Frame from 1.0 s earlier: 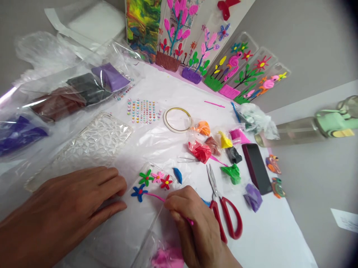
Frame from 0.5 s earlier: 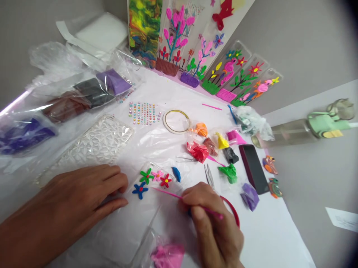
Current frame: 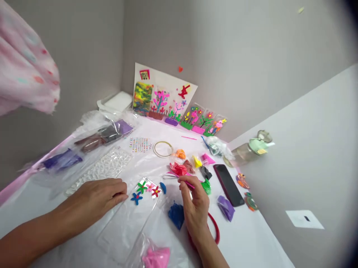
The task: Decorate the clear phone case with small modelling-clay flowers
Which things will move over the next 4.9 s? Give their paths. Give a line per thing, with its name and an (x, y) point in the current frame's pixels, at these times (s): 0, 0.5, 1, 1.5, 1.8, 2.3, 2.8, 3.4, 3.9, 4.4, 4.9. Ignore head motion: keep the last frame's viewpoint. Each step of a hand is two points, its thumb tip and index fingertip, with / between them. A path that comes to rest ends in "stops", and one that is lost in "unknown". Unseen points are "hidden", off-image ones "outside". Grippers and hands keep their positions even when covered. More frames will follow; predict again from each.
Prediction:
pink sculpting tool: (189, 186) (198, 206) (195, 226) (191, 222) (183, 220) (184, 226) (185, 235) stops
small piece of blue clay: (163, 188) (163, 188) (163, 188) (163, 188) (163, 188) (163, 185) (167, 188) (175, 194) (157, 187) stops
small bag of blue clay: (176, 214) (176, 214) (176, 214) (176, 214) (176, 214) (176, 214) (176, 214) (176, 214) (176, 215) (175, 199) (170, 204)
left hand: (128, 192)/(119, 202) (123, 187)/(117, 194) (128, 146)/(139, 143) (135, 165)/(143, 165) (141, 169)/(145, 167) (142, 171)/(148, 172) (134, 171)/(145, 168) (159, 198)/(161, 177) (155, 192)/(166, 185) (162, 195)/(164, 183) (160, 196)/(159, 186)
right hand: (183, 182)/(178, 180) (180, 181)/(174, 180) (189, 176)/(179, 171) (182, 180)/(175, 178) (178, 185)/(169, 184) (163, 189)/(158, 183) (172, 206)/(156, 201) (165, 202)/(169, 179) (170, 208)/(172, 191) (167, 199)/(170, 172) (157, 200)/(164, 175)

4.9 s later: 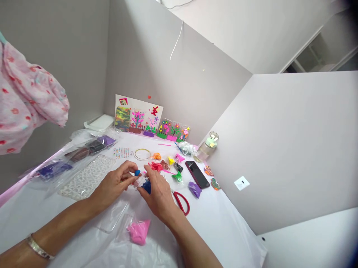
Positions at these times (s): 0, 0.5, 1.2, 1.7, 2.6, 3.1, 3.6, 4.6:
small piece of blue clay: (138, 173) (140, 181) hidden hidden hidden hidden hidden hidden
small bag of blue clay: (147, 186) (147, 190) (142, 186) (140, 190) (145, 187) (143, 195) (148, 199) (148, 199)
small bag of light purple clay: (195, 189) (195, 189) (195, 189) (195, 189) (195, 189) (195, 189) (192, 187) (161, 173)
left hand: (139, 177)/(138, 174) (138, 182)/(140, 184) (139, 176)/(138, 178) (139, 176)/(139, 178) (142, 181)/(137, 183) (143, 182)/(137, 190) (138, 173)/(141, 174) (130, 165)/(125, 168)
right hand: (138, 186)/(142, 167) (141, 185)/(141, 169) (140, 186)/(143, 167) (136, 189)/(139, 172) (141, 180)/(145, 179) (147, 177)/(148, 183) (194, 190)/(190, 182) (157, 177)/(158, 165)

